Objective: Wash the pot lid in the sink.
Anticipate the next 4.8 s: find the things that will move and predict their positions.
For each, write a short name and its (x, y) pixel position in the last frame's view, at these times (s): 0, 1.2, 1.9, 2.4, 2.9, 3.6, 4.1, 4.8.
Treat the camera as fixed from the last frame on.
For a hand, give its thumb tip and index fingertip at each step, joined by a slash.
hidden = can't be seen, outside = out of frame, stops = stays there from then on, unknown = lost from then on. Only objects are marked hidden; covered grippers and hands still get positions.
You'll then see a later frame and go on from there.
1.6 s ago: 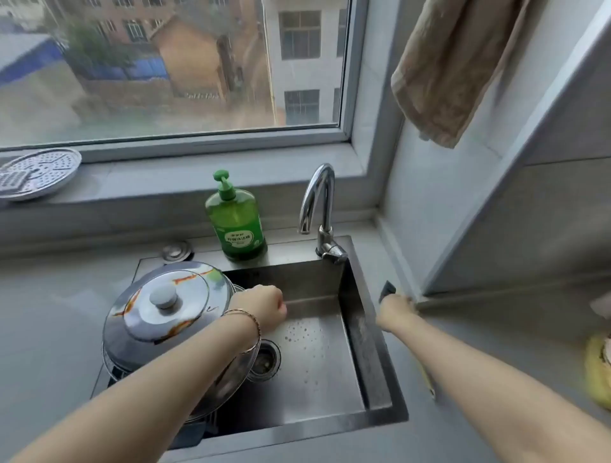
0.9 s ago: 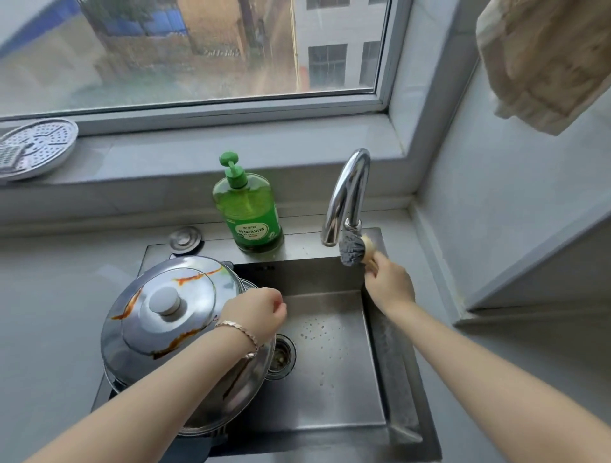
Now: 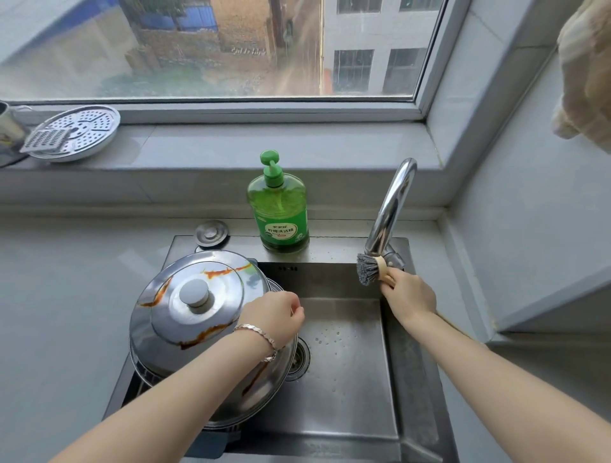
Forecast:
long-handled dish brush: (376, 270) (360, 253) (359, 353) (313, 283) (289, 203) (287, 198) (293, 211) (307, 318)
left hand: (299, 298)/(299, 306) (273, 271)/(274, 280) (275, 271)/(275, 283) (252, 206)/(256, 188) (285, 147)/(286, 158) (285, 153)/(290, 157) (277, 148)/(273, 144) (159, 324)/(155, 349)
right hand: (381, 278)/(380, 275) (367, 260)/(369, 269) (366, 349)/(358, 333) (315, 287)/(313, 275) (292, 191)/(293, 194) (291, 184)/(290, 190) (294, 199)/(296, 199) (300, 323)/(311, 314)

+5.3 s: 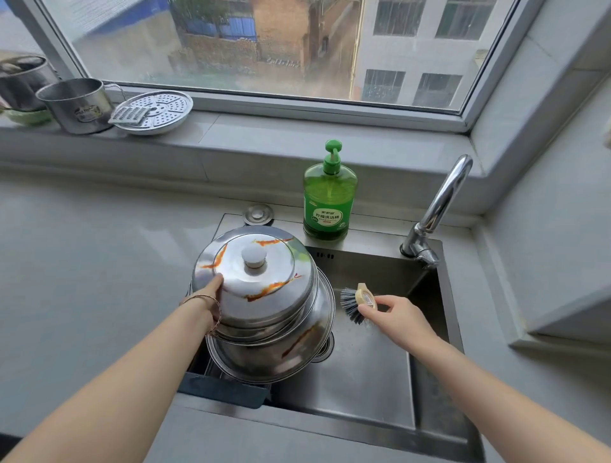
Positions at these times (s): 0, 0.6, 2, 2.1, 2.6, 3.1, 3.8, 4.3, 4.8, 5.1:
long-handled dish brush: (363, 302) (383, 287) (375, 326) (398, 327) (383, 324) (388, 301) (365, 287) (385, 276) (376, 287) (379, 285)
steel pot lid with white knob: (255, 272) (311, 259) (340, 292) (344, 293) (341, 286) (357, 298) (354, 318) (361, 327) (355, 330) (356, 331)
left hand: (227, 266)/(219, 294) (282, 237)/(280, 238) (331, 263)/(317, 275) (331, 266)/(321, 276) (351, 288)/(348, 275) (361, 333)/(367, 289) (355, 345)/(362, 306) (357, 355)/(376, 328) (347, 357)/(366, 332) (355, 366)/(366, 333)
right hand: (359, 303)/(363, 298) (368, 299)/(378, 276) (376, 321)/(379, 288) (400, 313)/(407, 290) (381, 329)/(390, 291) (393, 320)/(388, 291) (375, 304)/(367, 275) (393, 288)/(384, 265) (385, 299)/(374, 275) (387, 296)/(378, 271)

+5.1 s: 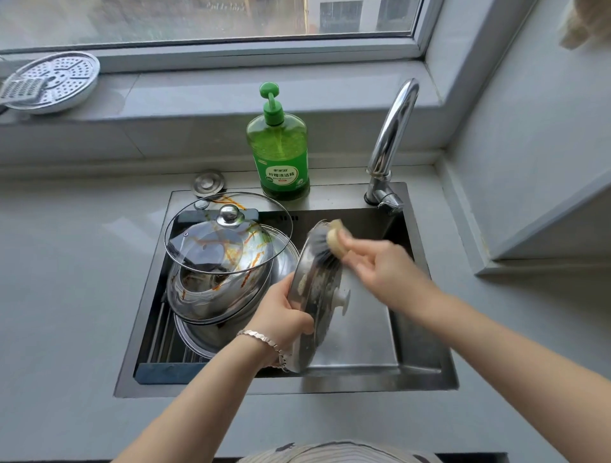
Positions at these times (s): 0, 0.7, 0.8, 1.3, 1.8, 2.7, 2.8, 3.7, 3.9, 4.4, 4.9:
long-handled dish brush: (334, 242) (349, 242) (376, 237) (383, 264) (321, 269) (313, 256) (325, 250) (355, 224) (337, 239) (347, 236) (372, 303)
steel pot lid with white knob: (317, 294) (313, 273) (319, 271) (331, 275) (315, 295) (320, 304) (313, 298) (323, 299) (318, 293) (308, 273) (323, 272)
left hand: (317, 330)/(325, 295) (315, 311)/(313, 265) (317, 315)/(315, 271) (356, 320)/(342, 284) (318, 304)/(318, 277) (323, 317)/(323, 283) (318, 316)/(323, 285) (319, 337)/(323, 299) (318, 330)/(318, 292) (311, 314)/(308, 269) (338, 315)/(333, 286)
right hand: (343, 253)/(332, 227) (354, 255)/(353, 230) (372, 246)/(376, 227) (357, 253)/(365, 253) (336, 278)/(321, 245) (321, 270)/(304, 243) (333, 260)/(319, 234) (360, 234)/(354, 215) (348, 254)/(341, 227) (354, 249)/(350, 226) (350, 246)/(348, 271)

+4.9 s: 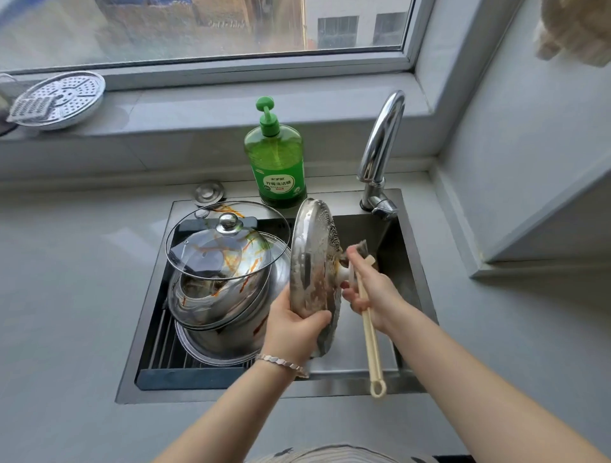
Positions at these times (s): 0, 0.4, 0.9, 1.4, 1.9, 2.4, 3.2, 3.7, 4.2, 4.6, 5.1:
long-handled dish brush: (366, 305) (357, 260) (329, 248) (305, 248) (326, 230) (341, 252) (361, 263) (351, 270) (351, 275) (363, 271) (348, 288)
steel pot lid with white knob: (317, 275) (328, 303) (320, 302) (316, 310) (320, 310) (313, 299) (302, 288) (313, 292) (304, 283) (313, 290) (305, 277)
left hand: (331, 315)/(326, 288) (322, 275)/(324, 285) (321, 311)/(319, 296) (320, 319)/(324, 305) (325, 323)/(328, 310) (317, 307)/(315, 295) (303, 283)/(297, 271) (323, 294)/(314, 284) (314, 284)/(308, 272) (312, 291)/(308, 277) (310, 279)/(300, 264)
right hand: (344, 250)/(343, 274) (343, 284)/(344, 269) (337, 257)/(329, 240) (316, 257)/(299, 245) (331, 237)/(321, 224) (352, 260)/(345, 247) (369, 274)/(360, 252) (360, 277)/(349, 259) (360, 279)/(347, 263) (372, 276)/(360, 262) (359, 298)/(350, 277)

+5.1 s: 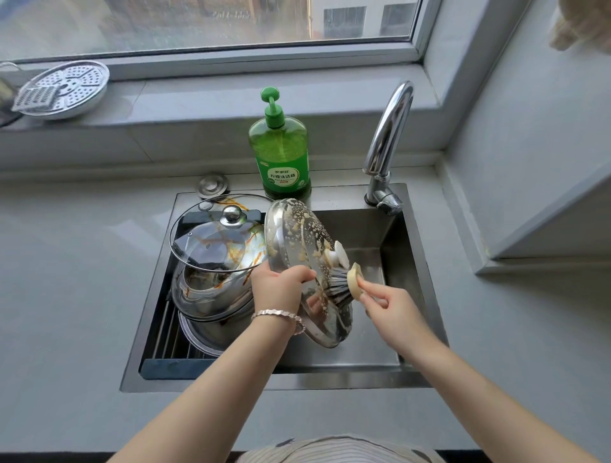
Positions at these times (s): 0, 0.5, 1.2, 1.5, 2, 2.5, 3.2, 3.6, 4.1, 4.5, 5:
long-handled dish brush: (351, 283) (473, 311) (449, 328) (406, 255) (322, 289) (356, 262) (315, 267) (361, 235) (376, 225) (372, 249) (361, 248)
steel pot lid with white knob: (308, 270) (366, 280) (348, 281) (335, 284) (348, 277) (357, 292) (373, 294) (350, 300) (332, 271) (340, 279) (337, 281)
left hand: (313, 272)/(304, 257) (374, 308)/(390, 305) (296, 308)/(295, 284) (295, 326)/(293, 282) (307, 322)/(310, 272) (314, 331)/(315, 271) (313, 335)/(320, 276) (308, 335)/(311, 278) (298, 316)/(290, 253) (308, 320)/(303, 259) (305, 326)/(295, 266)
right hand: (363, 292)/(354, 271) (424, 240)/(426, 261) (419, 284)/(428, 289) (413, 272)/(404, 247) (346, 308)/(322, 280) (371, 283)/(353, 259) (336, 294)/(316, 268) (366, 253)/(359, 232) (383, 245)/(377, 224) (376, 273)/(370, 249) (371, 272)/(362, 247)

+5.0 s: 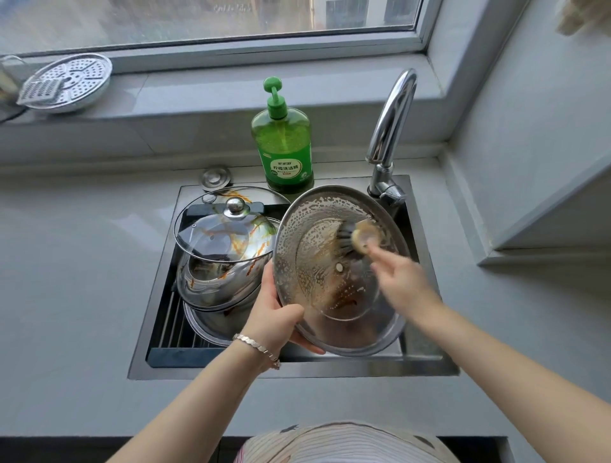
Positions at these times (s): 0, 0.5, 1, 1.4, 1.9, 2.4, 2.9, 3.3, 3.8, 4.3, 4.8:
long-handled dish brush: (364, 238) (346, 267) (401, 257) (404, 263) (396, 210) (347, 243) (359, 235) (373, 257) (374, 248) (367, 218) (386, 273)
steel pot lid with white knob: (340, 269) (330, 243) (308, 242) (322, 247) (337, 300) (352, 304) (345, 297) (341, 292) (335, 295) (333, 292) (322, 258)
left hand: (309, 313)/(298, 254) (304, 295)/(283, 236) (292, 292)/(262, 246) (302, 277)/(284, 264) (273, 307)/(283, 270) (304, 316)/(306, 275) (303, 301)/(300, 258) (295, 297)/(300, 248) (283, 307)/(281, 244) (277, 273)/(285, 229) (265, 263)/(258, 229)
right hand: (374, 261)/(365, 237) (361, 294)/(348, 266) (384, 257)/(401, 232) (388, 271)/(383, 254) (404, 232)/(402, 217) (354, 260)/(348, 254) (369, 251)/(363, 244) (385, 272)/(379, 263) (383, 263)/(373, 245) (376, 232)/(364, 215) (393, 282)/(380, 268)

